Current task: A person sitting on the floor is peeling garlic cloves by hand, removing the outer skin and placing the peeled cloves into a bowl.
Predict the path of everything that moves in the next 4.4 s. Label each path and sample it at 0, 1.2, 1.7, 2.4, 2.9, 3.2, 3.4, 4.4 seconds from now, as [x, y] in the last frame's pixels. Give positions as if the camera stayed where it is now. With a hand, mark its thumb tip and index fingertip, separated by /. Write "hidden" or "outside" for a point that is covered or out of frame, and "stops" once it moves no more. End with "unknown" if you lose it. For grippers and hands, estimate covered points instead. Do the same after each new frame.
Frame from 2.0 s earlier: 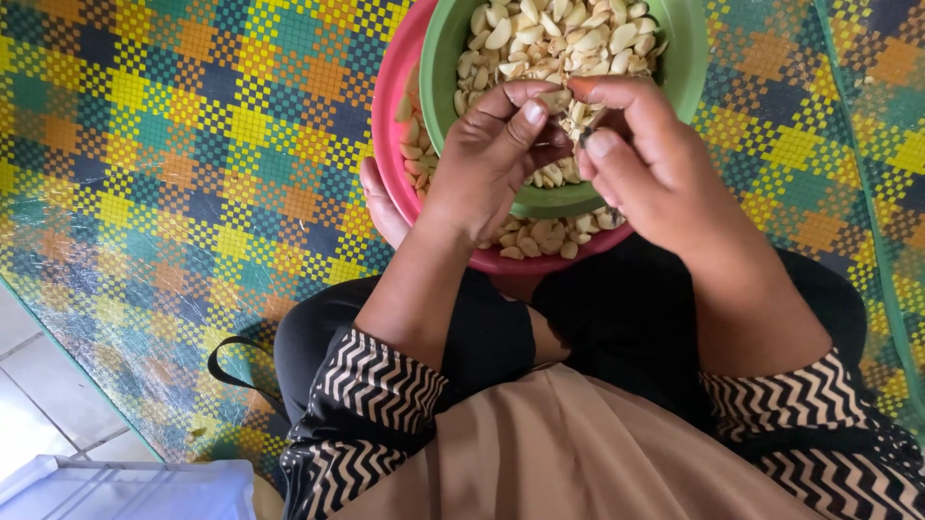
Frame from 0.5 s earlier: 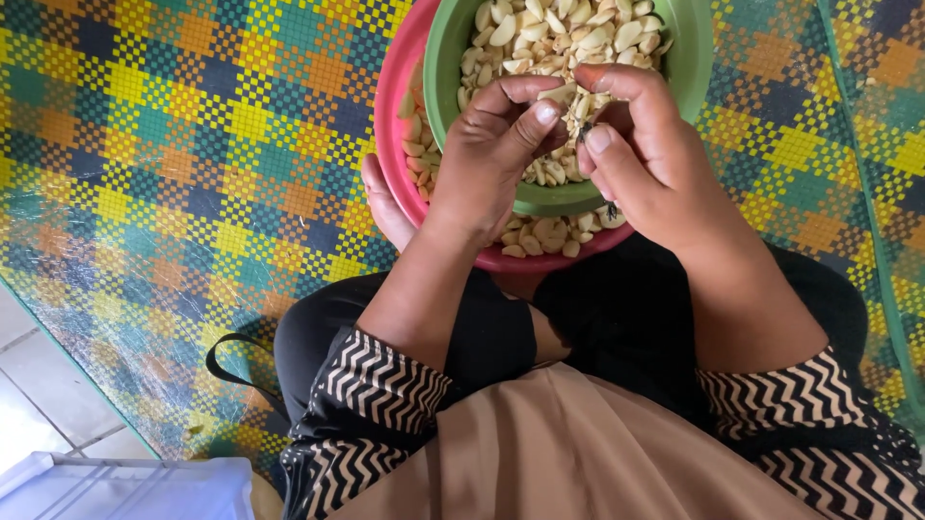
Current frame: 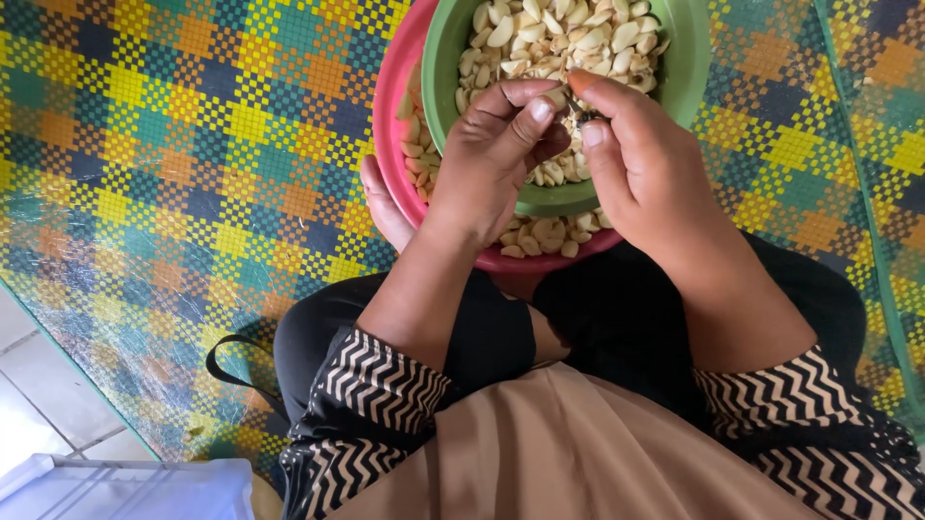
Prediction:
small dark-handled knife: [584, 117] [607, 100] [621, 91] [643, 77] [583, 126] [591, 116] [587, 119] [613, 116]
left hand: [544, 108]/[552, 91] [554, 121]/[545, 55] [532, 170]/[555, 161] [567, 129]/[576, 110] [560, 117]/[551, 82] [552, 114]/[558, 76] [553, 112]/[558, 73] [556, 122]/[553, 68]
right hand: [592, 129]/[580, 78] [611, 107]/[598, 74] [653, 79]/[645, 27] [646, 89]/[632, 46] [591, 136]/[577, 81] [598, 124]/[581, 74] [594, 127]/[578, 67] [617, 99]/[598, 92]

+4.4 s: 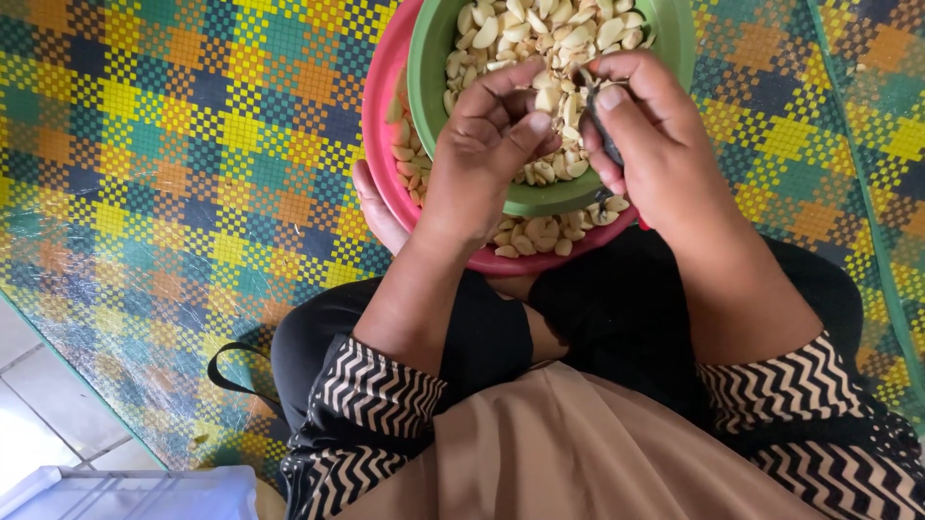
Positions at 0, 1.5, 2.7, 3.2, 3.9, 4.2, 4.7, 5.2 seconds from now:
small dark-handled knife: [598, 113] [560, 131] [556, 127] [591, 108] [634, 72] [637, 70] [568, 119] [568, 122]
garlic clove: [548, 98] [537, 107] [526, 91] [526, 104] hidden hidden hidden hidden
garlic clove: hidden hidden hidden hidden hidden [532, 126] [545, 96] [543, 98]
left hand: [542, 120]/[537, 66] [527, 118]/[537, 91] [517, 105]/[517, 68] [519, 114]/[531, 82] [494, 149]/[519, 131] [544, 134]/[541, 125] [544, 115]/[540, 78] [543, 116]/[537, 91]
right hand: [602, 95]/[582, 88] [571, 140]/[558, 95] [565, 136]/[558, 96] [594, 114]/[585, 77] [646, 75]/[633, 43] [645, 79]/[630, 45] [577, 128]/[561, 78] [574, 130]/[561, 84]

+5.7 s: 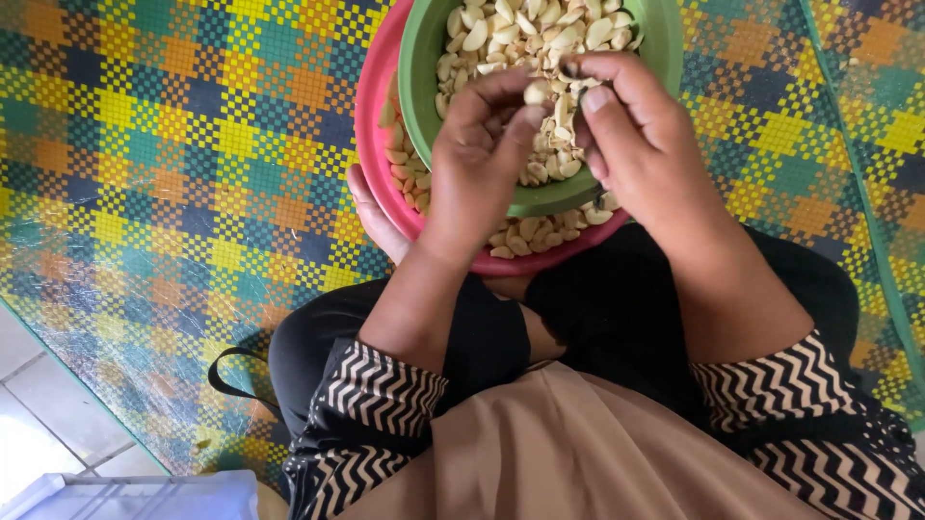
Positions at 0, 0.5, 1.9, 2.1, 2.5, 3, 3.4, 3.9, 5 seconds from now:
small dark-handled knife: [585, 90] [582, 97] [595, 88] [594, 90] [554, 121] [548, 125] [551, 116] [590, 94] [623, 63]
garlic clove: [536, 94] [513, 94] hidden hidden hidden hidden hidden hidden hidden
garlic clove: hidden hidden hidden hidden [521, 95] [525, 98] [534, 111] [517, 93] hidden
left hand: [539, 118]/[526, 76] [497, 98]/[506, 58] [452, 134]/[470, 133] [455, 138]/[476, 123] [529, 116]/[522, 78] [530, 120]/[524, 84] [538, 129]/[530, 99] [512, 110]/[520, 81] [554, 149]/[554, 137]
right hand: [589, 97]/[561, 74] [590, 108]/[572, 58] [604, 96]/[589, 48] [606, 96]/[586, 51] [563, 131]/[542, 82] [556, 134]/[544, 81] [560, 125]/[549, 96] [596, 95]/[575, 53] [630, 67]/[614, 30]

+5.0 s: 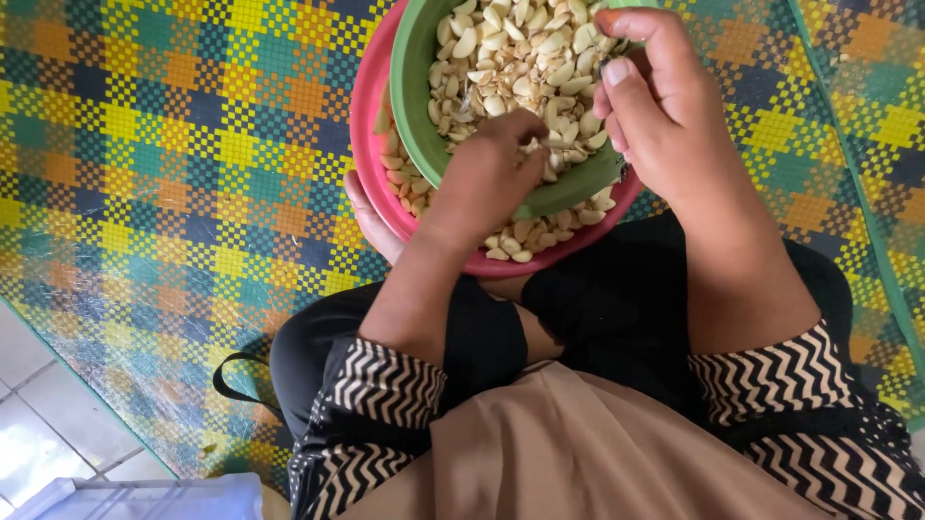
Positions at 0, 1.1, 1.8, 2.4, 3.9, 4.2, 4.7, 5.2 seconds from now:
small dark-handled knife: [608, 64] [546, 112] [572, 92] [558, 107] [571, 92] [552, 111] [542, 119] [539, 121]
garlic clove: [532, 146] [522, 96] [515, 109] [500, 100] [501, 97] [496, 88] [505, 93] [512, 96]
left hand: [547, 150]/[546, 137] [523, 111]/[515, 81] [504, 107]/[515, 83] [501, 113]/[498, 49] [497, 105]/[486, 85] [493, 101]/[491, 64] [503, 106]/[487, 69] [508, 110]/[493, 59]
right hand: [615, 67]/[599, 31] [551, 118]/[535, 81] [577, 99]/[554, 63] [562, 115]/[541, 73] [577, 101]/[573, 75] [554, 122]/[546, 98] [550, 127]/[534, 84] [547, 126]/[532, 82]

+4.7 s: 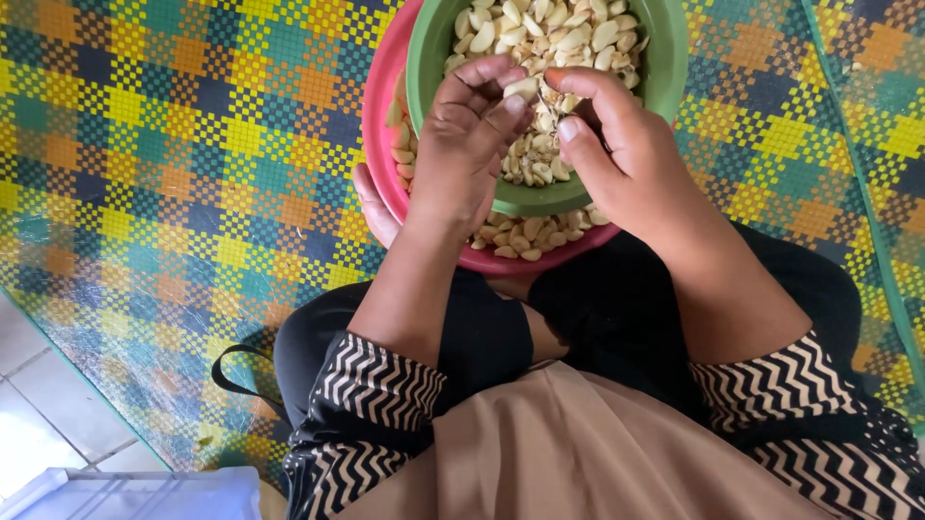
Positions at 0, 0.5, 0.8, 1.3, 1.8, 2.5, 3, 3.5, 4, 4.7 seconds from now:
green plastic bowl: [548, 77] [548, 77] [548, 77] [548, 77] [549, 76] [567, 62] [589, 20] [596, 2] [593, 3] [567, 78]
pink plastic basin: [520, 240] [520, 240] [520, 240] [520, 240] [520, 240] [523, 193] [527, 142] [544, 163] [514, 143] [533, 206]
small dark-handled knife: [559, 117] [557, 119] [562, 111] [565, 114] [573, 90] [576, 93] [599, 83] [627, 50] [634, 46] [671, 45]
left hand: [519, 103]/[504, 65] [525, 107]/[511, 56] [534, 123]/[515, 58] [497, 127]/[496, 82] [448, 260]/[443, 257] [426, 202]/[447, 186] [468, 210]/[459, 201] [504, 133]/[493, 128] [419, 191]/[436, 161] [534, 260]/[529, 252]
right hand: [567, 125]/[552, 81] [565, 124]/[551, 80] [570, 117]/[551, 90] [574, 124]/[579, 110] [573, 103]/[572, 94] [575, 100]/[574, 90] [595, 93]/[591, 71] [620, 61]/[612, 30] [630, 57]/[620, 26] [663, 46]/[653, 13]

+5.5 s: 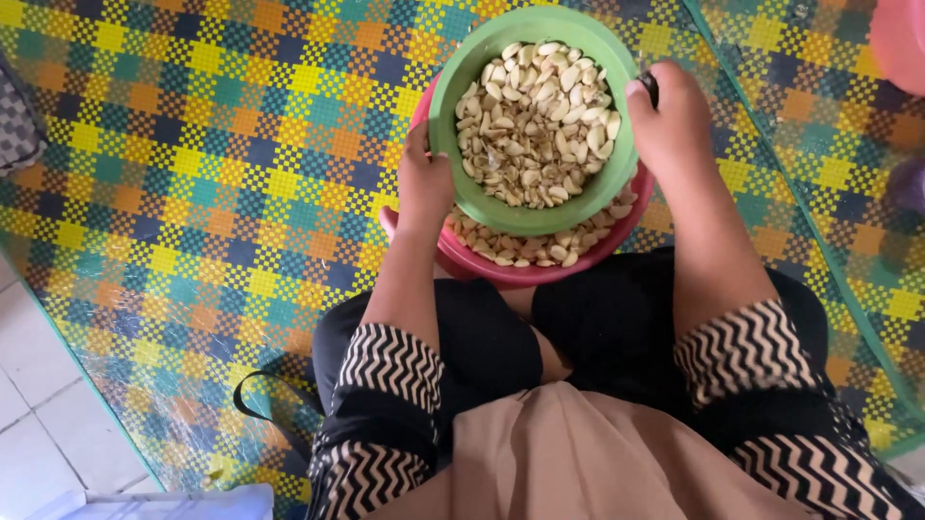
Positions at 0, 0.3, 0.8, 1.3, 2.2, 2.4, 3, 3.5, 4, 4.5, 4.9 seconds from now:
green plastic bowl: [538, 121] [530, 133] [514, 151] [518, 129] stops
small dark-handled knife: [649, 88] [645, 97] [617, 109] [627, 87] [582, 108] [578, 113] [559, 138] [547, 141] [544, 147] [546, 149] [536, 155]
garlic clove: hidden hidden hidden hidden hidden hidden [494, 139] [501, 132] [502, 131] [506, 132] [516, 136]
left hand: [434, 157]/[428, 116] [424, 166]/[417, 121] [417, 190]/[405, 145] [421, 170]/[407, 128] [488, 108]/[497, 83] [494, 108]/[504, 91] [495, 150]/[492, 126] [506, 146]/[495, 115] [503, 142]/[501, 118] [502, 142]/[503, 115] [507, 146]/[512, 126]
right hand: [640, 82]/[647, 94] [638, 89]/[646, 99] [612, 105]/[618, 94] [618, 88]/[626, 87] [574, 110]/[575, 84] [570, 115]/[570, 91] [557, 151]/[550, 129] [555, 149]/[546, 122] [545, 155]/[528, 119] [547, 157]/[531, 119] [540, 161]/[530, 123]

